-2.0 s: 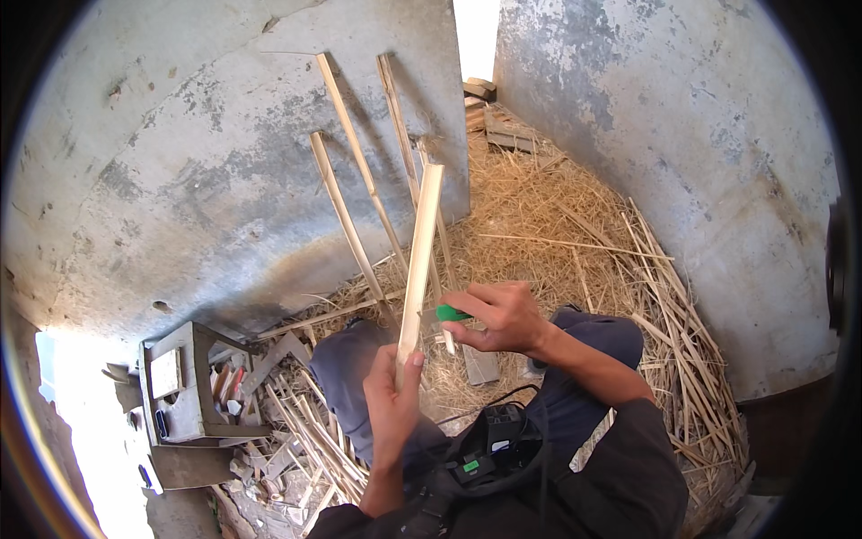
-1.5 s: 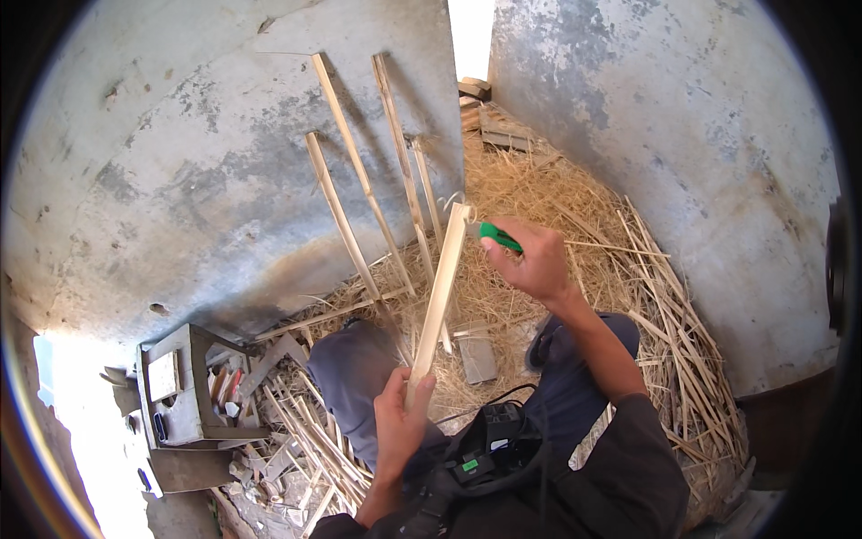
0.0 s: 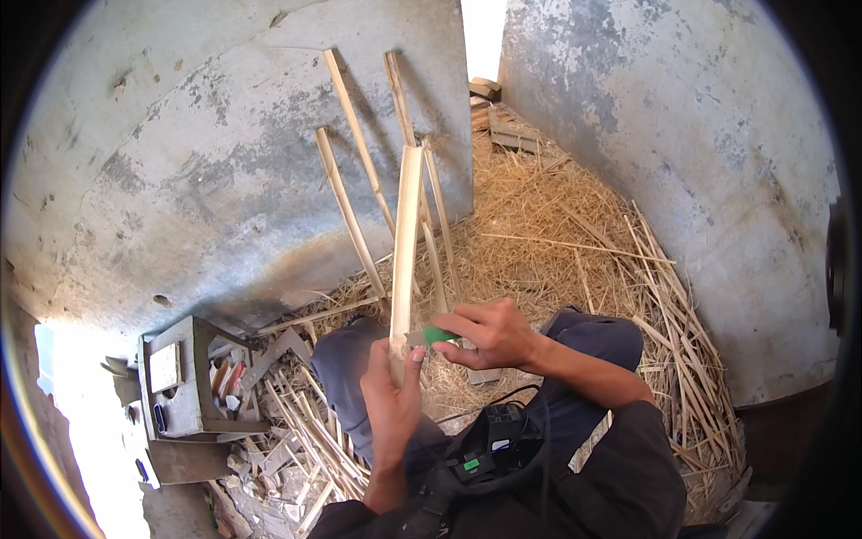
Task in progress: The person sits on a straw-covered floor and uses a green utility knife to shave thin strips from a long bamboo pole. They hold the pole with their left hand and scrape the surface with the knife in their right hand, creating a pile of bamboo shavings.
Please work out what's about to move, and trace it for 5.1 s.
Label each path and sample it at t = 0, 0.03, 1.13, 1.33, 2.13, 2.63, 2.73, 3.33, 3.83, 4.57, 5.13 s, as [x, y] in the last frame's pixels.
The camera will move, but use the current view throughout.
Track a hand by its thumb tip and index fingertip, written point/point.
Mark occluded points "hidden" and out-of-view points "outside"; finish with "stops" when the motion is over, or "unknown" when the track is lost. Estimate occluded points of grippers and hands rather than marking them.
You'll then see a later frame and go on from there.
split bamboo strip: [404, 267] [404, 267] [426, 297] [437, 308] [413, 272] [414, 268] [414, 267] [413, 270] [414, 271] [428, 295] [426, 318]
green utility knife: [439, 334] [439, 334] [470, 273] [495, 239] [442, 329] [443, 324] [443, 323] [444, 321] [446, 320] [474, 266] [542, 198]
left hand: [417, 349]/[408, 346] [417, 349]/[408, 346] [429, 376]/[416, 374] [435, 389]/[422, 387] [421, 354]/[406, 348] [415, 351]/[407, 349] [415, 351]/[408, 349] [415, 356]/[407, 350] [416, 357]/[408, 352] [424, 373]/[413, 371] [418, 392]/[421, 395]
right hand: [438, 348]/[436, 325] [437, 348]/[436, 324] [466, 283]/[469, 262] [491, 237]/[496, 219] [440, 341]/[439, 322] [440, 335]/[442, 314] [440, 334]/[443, 312] [440, 332]/[443, 311] [444, 329]/[445, 308] [467, 275]/[470, 258] [536, 209]/[544, 195]

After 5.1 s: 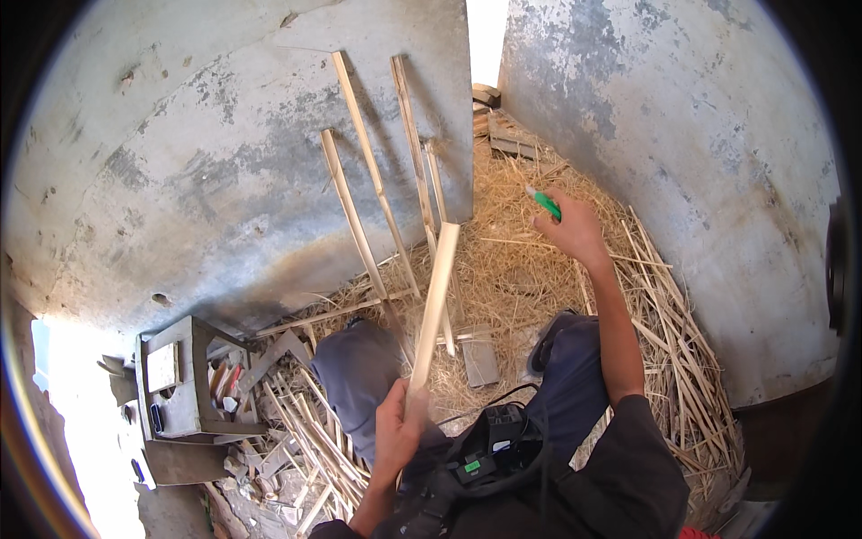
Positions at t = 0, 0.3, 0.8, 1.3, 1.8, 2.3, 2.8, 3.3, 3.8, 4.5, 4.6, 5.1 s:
split bamboo strip: [432, 318] [425, 304] [461, 310] [475, 293] [439, 256] [437, 246] [437, 261] [440, 276] [452, 296] [424, 275] [422, 269] [428, 261]
green utility knife: [545, 202] [523, 230] [503, 256] [523, 236] [481, 279] [460, 311] [474, 277] [485, 259] [512, 229] [494, 260] [471, 291] [457, 312]
left hand: [424, 390]/[426, 394] [411, 370]/[428, 385] [443, 361]/[458, 376] [452, 369]/[459, 362] [429, 356]/[424, 336] [425, 350]/[415, 329] [424, 356]/[421, 341] [427, 367]/[422, 352] [434, 382]/[428, 368] [417, 366]/[418, 359] [416, 362]/[417, 355] [423, 362]/[423, 354]
right hand: [539, 212]/[547, 199] [502, 240]/[498, 221] [473, 272]/[463, 254] [492, 249]/[481, 232] [473, 289]/[470, 272] [452, 326]/[449, 298] [463, 294]/[462, 270] [475, 269]/[477, 247] [502, 232]/[506, 213] [488, 266]/[489, 250] [467, 301]/[468, 280] [453, 325]/[452, 302]

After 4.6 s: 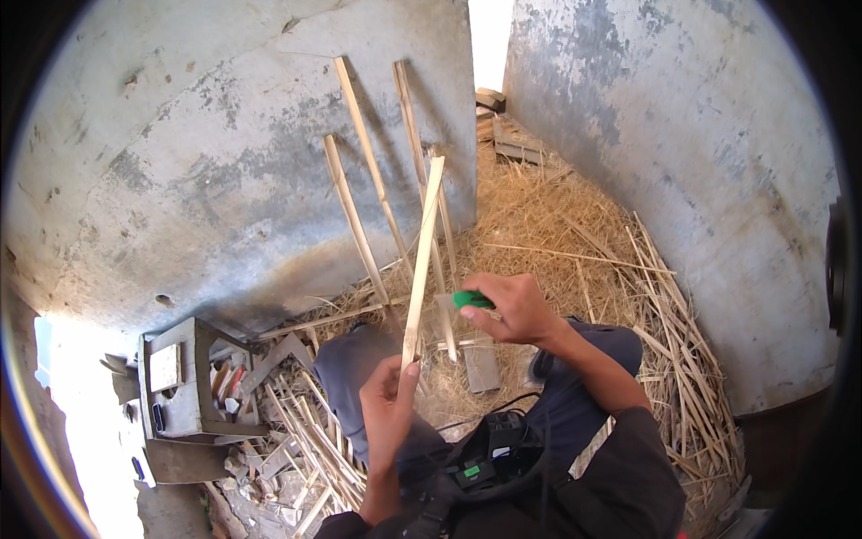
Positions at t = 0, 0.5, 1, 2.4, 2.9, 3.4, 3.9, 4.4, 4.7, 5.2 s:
split bamboo strip: [420, 276] [427, 269] [426, 278] [436, 273] [432, 281] [437, 289] [458, 308] [450, 324] [427, 291] [440, 273]
green utility knife: [469, 299] [455, 320] [456, 312] [462, 323] [460, 321] [472, 298] [515, 238] [560, 195] [534, 221] [478, 294]
left hand: [414, 369]/[416, 362] [421, 369]/[422, 361] [423, 373]/[425, 370] [431, 375]/[422, 368] [429, 380]/[422, 373] [431, 386]/[424, 381] [439, 397]/[435, 395] [430, 411]/[429, 404] [415, 385]/[428, 389] [421, 372]/[438, 375]
right hand: [465, 309]/[466, 288] [451, 333]/[450, 310] [457, 311]/[459, 290] [455, 336]/[460, 314] [452, 333]/[457, 312] [461, 313]/[469, 292] [502, 245]/[507, 227] [548, 200]/[559, 197] [522, 230]/[528, 215] [473, 308]/[468, 285]

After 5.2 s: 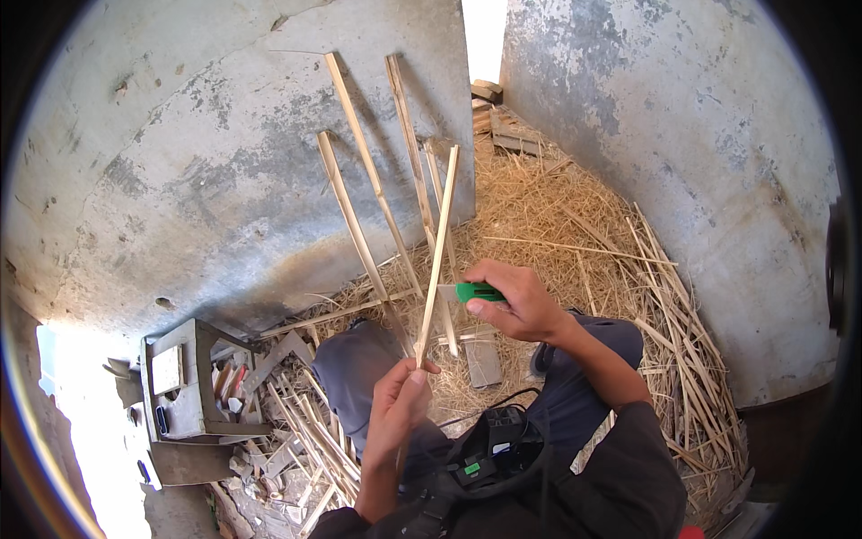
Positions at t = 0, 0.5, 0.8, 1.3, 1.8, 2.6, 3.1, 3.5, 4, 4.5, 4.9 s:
split bamboo strip: [436, 269] [430, 257] [428, 256] [422, 256] [421, 260] [432, 265] [438, 263] [439, 267] [437, 272] [430, 279] [455, 273]
green utility knife: [474, 291] [454, 325] [454, 326] [452, 322] [451, 320] [468, 297] [462, 310] [465, 302] [463, 302] [504, 253] [480, 290]
left hand: [418, 370]/[436, 373] [421, 362]/[432, 359] [421, 362]/[429, 360] [421, 363]/[420, 363] [420, 362]/[420, 367] [423, 366]/[424, 372] [427, 364]/[425, 369] [432, 370]/[426, 375] [431, 376]/[426, 379] [423, 377]/[415, 380] [442, 377]/[431, 378]
right hand: [469, 305]/[464, 281] [453, 341]/[447, 313] [450, 341]/[447, 313] [447, 338]/[447, 309] [446, 335]/[448, 307] [457, 314]/[463, 284] [453, 327]/[458, 297] [457, 318]/[465, 288] [461, 300]/[470, 273] [493, 261]/[497, 244] [466, 307]/[474, 281]

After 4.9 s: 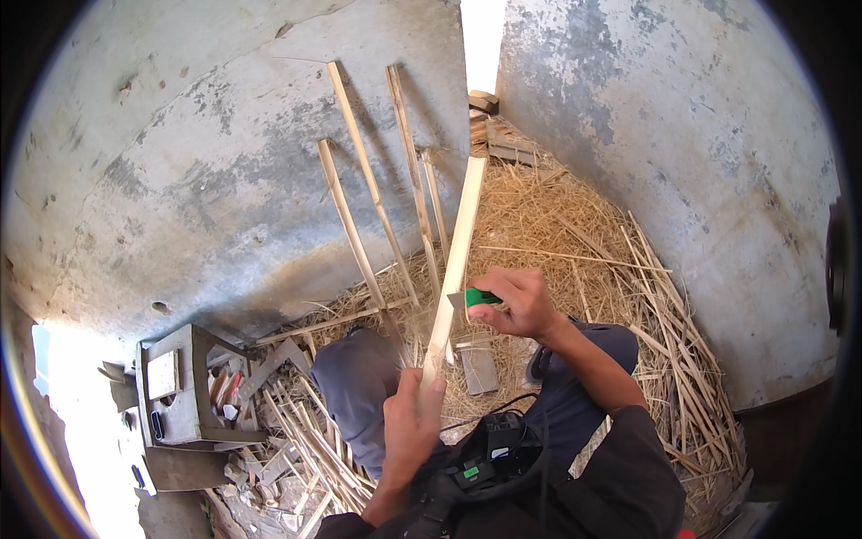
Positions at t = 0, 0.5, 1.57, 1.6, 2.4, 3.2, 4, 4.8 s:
split bamboo strip: [454, 280] [463, 294] [432, 290] [429, 289] [423, 268] [435, 306] [456, 296] [431, 315]
green utility knife: [480, 296] [503, 267] [518, 247] [509, 256] [452, 322] [552, 214] [484, 286] [552, 217]
left hand: [441, 382]/[430, 384] [446, 391]/[434, 389] [424, 377]/[410, 378] [422, 374]/[409, 375] [422, 365]/[418, 363] [422, 390]/[420, 393] [435, 391]/[435, 394] [419, 399]/[417, 401]
right hand: [466, 312]/[473, 288] [488, 278]/[497, 257] [501, 256]/[505, 239] [493, 267]/[497, 247] [445, 336]/[443, 311] [532, 215]/[535, 203] [475, 299]/[480, 276] [537, 216]/[538, 205]

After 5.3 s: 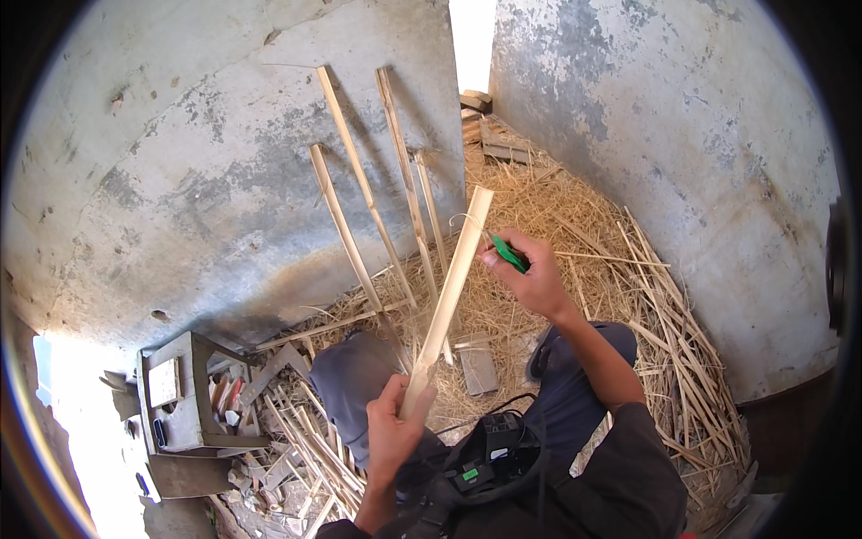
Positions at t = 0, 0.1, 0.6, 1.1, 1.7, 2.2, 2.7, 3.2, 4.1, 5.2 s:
split bamboo strip: [447, 303] [442, 300] [415, 283] [419, 269] [421, 290] [450, 327] [438, 320] [430, 291] [421, 275] [425, 287]
green utility knife: [508, 252] [518, 247] [483, 266] [447, 324] [457, 307] [506, 238] [547, 207] [505, 292] [448, 337] [461, 304]
left hand: [430, 389]/[422, 391] [427, 386]/[419, 388] [413, 376]/[410, 377] [412, 371]/[421, 374] [417, 385]/[420, 388] [430, 409]/[433, 417] [417, 407]/[422, 411] [413, 385]/[425, 394] [419, 379]/[414, 376] [423, 388]/[426, 382]
right hand: [485, 259]/[484, 247] [494, 250]/[491, 245] [475, 277]/[477, 262] [445, 337]/[442, 313] [455, 315]/[454, 295] [496, 242]/[499, 224] [540, 203]/[534, 201] [499, 304]/[509, 287] [446, 352]/[443, 326] [452, 321]/[460, 292]

